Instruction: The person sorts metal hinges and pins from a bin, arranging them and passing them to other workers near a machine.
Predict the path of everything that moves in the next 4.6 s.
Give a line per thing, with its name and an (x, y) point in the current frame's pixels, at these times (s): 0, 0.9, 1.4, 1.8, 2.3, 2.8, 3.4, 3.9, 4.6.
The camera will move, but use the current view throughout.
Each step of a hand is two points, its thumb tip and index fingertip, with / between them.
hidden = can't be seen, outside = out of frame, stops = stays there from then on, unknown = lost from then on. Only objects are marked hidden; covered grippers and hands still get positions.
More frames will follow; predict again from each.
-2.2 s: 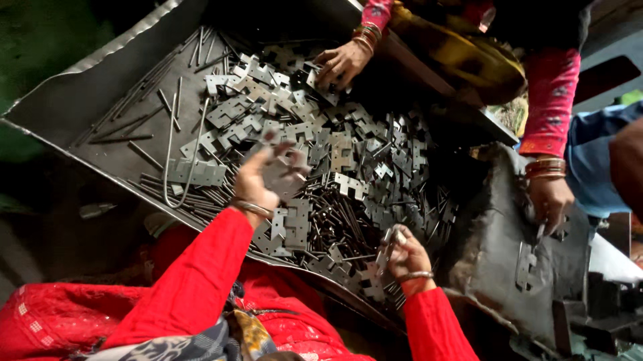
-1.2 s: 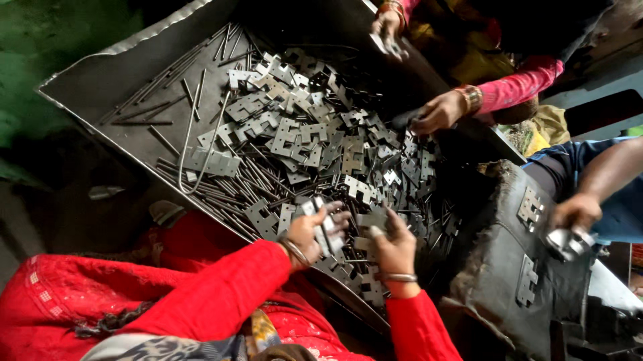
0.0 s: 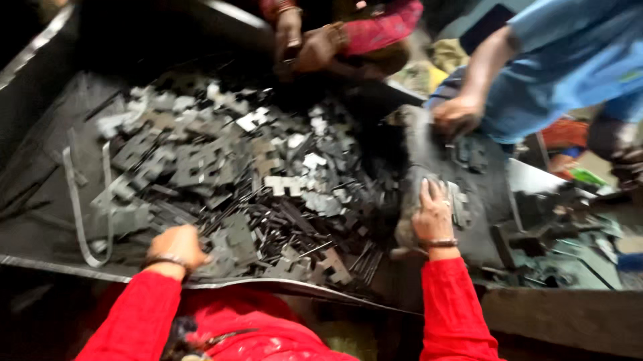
steel hinge leaf with pin: (446, 204) (453, 214) (453, 214) hidden hidden hidden hidden hidden hidden
notched steel hinge leaf: (446, 204) (453, 214) (453, 214) hidden hidden hidden hidden hidden hidden
steel hinge leaf with pin: hidden hidden (168, 241) (90, 282) (45, 332) (125, 356) (190, 329) (249, 327) (467, 210)
notched steel hinge leaf: hidden (308, 236) (307, 244) (282, 272) (290, 254) (285, 256) (291, 250) (252, 328) (467, 210)
left hand: (210, 260)/(194, 248) (200, 267)/(196, 255) (210, 243)/(201, 235) (88, 250)/(112, 240) (112, 274)/(116, 266) (184, 307)/(183, 295) (205, 286)/(207, 267) (215, 276)/(247, 270) (242, 257)/(225, 222)
right hand: (415, 206)/(420, 181) (333, 221)/(329, 211) (320, 236)/(320, 218) (303, 266)/(299, 253) (310, 247)/(313, 235) (298, 248)/(303, 234) (287, 236)/(288, 220) (258, 318)/(245, 283) (456, 223)/(465, 199)

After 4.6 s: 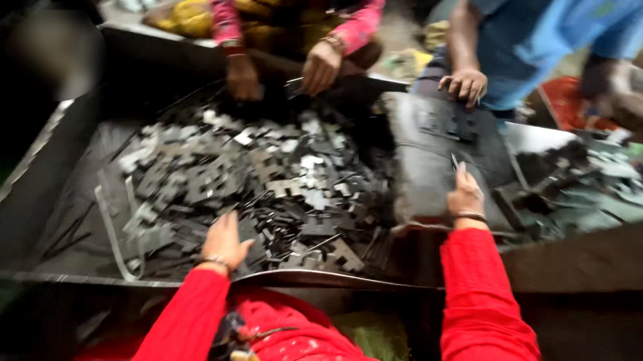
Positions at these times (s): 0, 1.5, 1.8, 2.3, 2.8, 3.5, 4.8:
steel hinge leaf with pin: (456, 168) (459, 185) (459, 185) (459, 185) (459, 185) (459, 185) hidden
notched steel hinge leaf: (456, 168) (459, 185) (459, 185) (459, 185) (459, 185) (459, 185) hidden
notched steel hinge leaf: hidden (328, 247) (333, 216) (271, 233) (506, 175) (490, 190) (490, 190)
steel hinge with holes: (225, 244) (225, 244) (225, 244) (225, 244) (223, 244) (218, 243) (279, 236)
left hand: (251, 243)/(232, 213) (227, 224)/(225, 221) (218, 213)/(222, 205) (276, 236)/(285, 231) (257, 260)/(245, 227) (224, 218)/(236, 207) (297, 229)/(307, 230)
right hand: (456, 187)/(461, 161) (335, 240)/(335, 232) (341, 225)/(337, 212) (289, 250)/(282, 224) (499, 193)/(509, 169) (350, 268)/(349, 256) (307, 261)/(297, 230)

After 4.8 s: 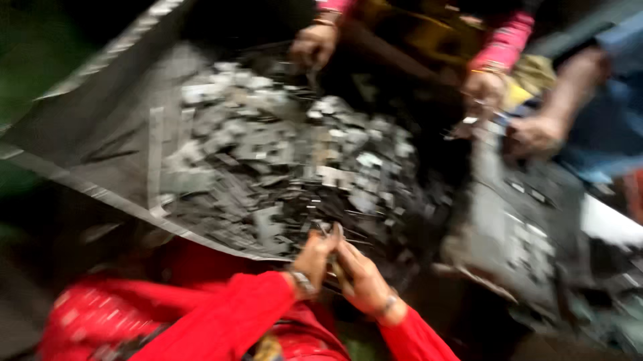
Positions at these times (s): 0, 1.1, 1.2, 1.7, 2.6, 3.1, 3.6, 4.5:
steel hinge with holes: (328, 235) (507, 239) (507, 239) (507, 239) (507, 239) (507, 239) hidden hidden
steel hinge leaf with pin: hidden (242, 198) (265, 192) (316, 220) (343, 230) (387, 248) (421, 242) (517, 234)
notched steel hinge leaf: hidden hidden hidden (371, 242) (343, 230) (387, 248) (421, 242) (517, 234)
steel hinge with holes: (187, 180) (187, 180) (187, 180) (187, 180) (187, 180) (175, 161) (246, 207) (226, 190)
left hand: (333, 227)/(340, 230) (254, 190)/(262, 172) (279, 198)/(276, 184) (308, 221)/(308, 219) (302, 213)/(286, 205) (192, 173)/(192, 167) (244, 207)/(245, 192) (213, 157)/(227, 154)
right hand: (336, 263)/(337, 229) (372, 245)/(378, 223) (375, 245)/(383, 222) (380, 250)/(381, 234) (357, 240)/(357, 213) (401, 260)/(395, 237) (424, 251)/(414, 229) (354, 272)/(352, 257)

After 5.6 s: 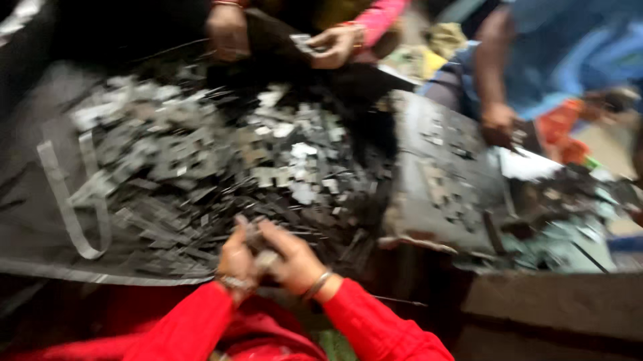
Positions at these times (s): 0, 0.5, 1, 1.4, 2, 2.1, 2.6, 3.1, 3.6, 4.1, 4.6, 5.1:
steel hinge with holes: (257, 243) (461, 175) (461, 182) hidden hidden hidden hidden hidden hidden hidden hidden hidden
steel hinge leaf with pin: hidden hidden (242, 217) (182, 206) (252, 203) (253, 206) (251, 204) (241, 228) (375, 203) (439, 189) stops
notched steel hinge leaf: hidden hidden hidden (326, 205) (329, 210) (334, 197) (340, 206) (307, 225) (375, 203) (439, 189) stops
notched steel hinge leaf: hidden hidden hidden hidden hidden hidden hidden hidden hidden (277, 234) (250, 234) (246, 256)
left hand: (241, 220)/(265, 222) (255, 240)/(240, 217) (246, 221)/(242, 216) (166, 184)/(181, 163) (249, 209)/(250, 200) (249, 207)/(249, 202) (246, 208)/(243, 202) (242, 206)/(253, 200) (307, 241)/(307, 217) (275, 231)/(279, 225) (249, 237)/(245, 232) (230, 266)/(234, 254)
right hand: (267, 255)/(263, 226) (454, 177)/(459, 157) (336, 221)/(331, 204) (330, 222)/(330, 208) (347, 207)/(350, 197) (350, 200)/(353, 190) (356, 202)/(354, 194) (311, 219)/(316, 192) (390, 213)/(386, 191) (330, 241)/(318, 222) (295, 271)/(288, 240) (296, 275)/(290, 263)

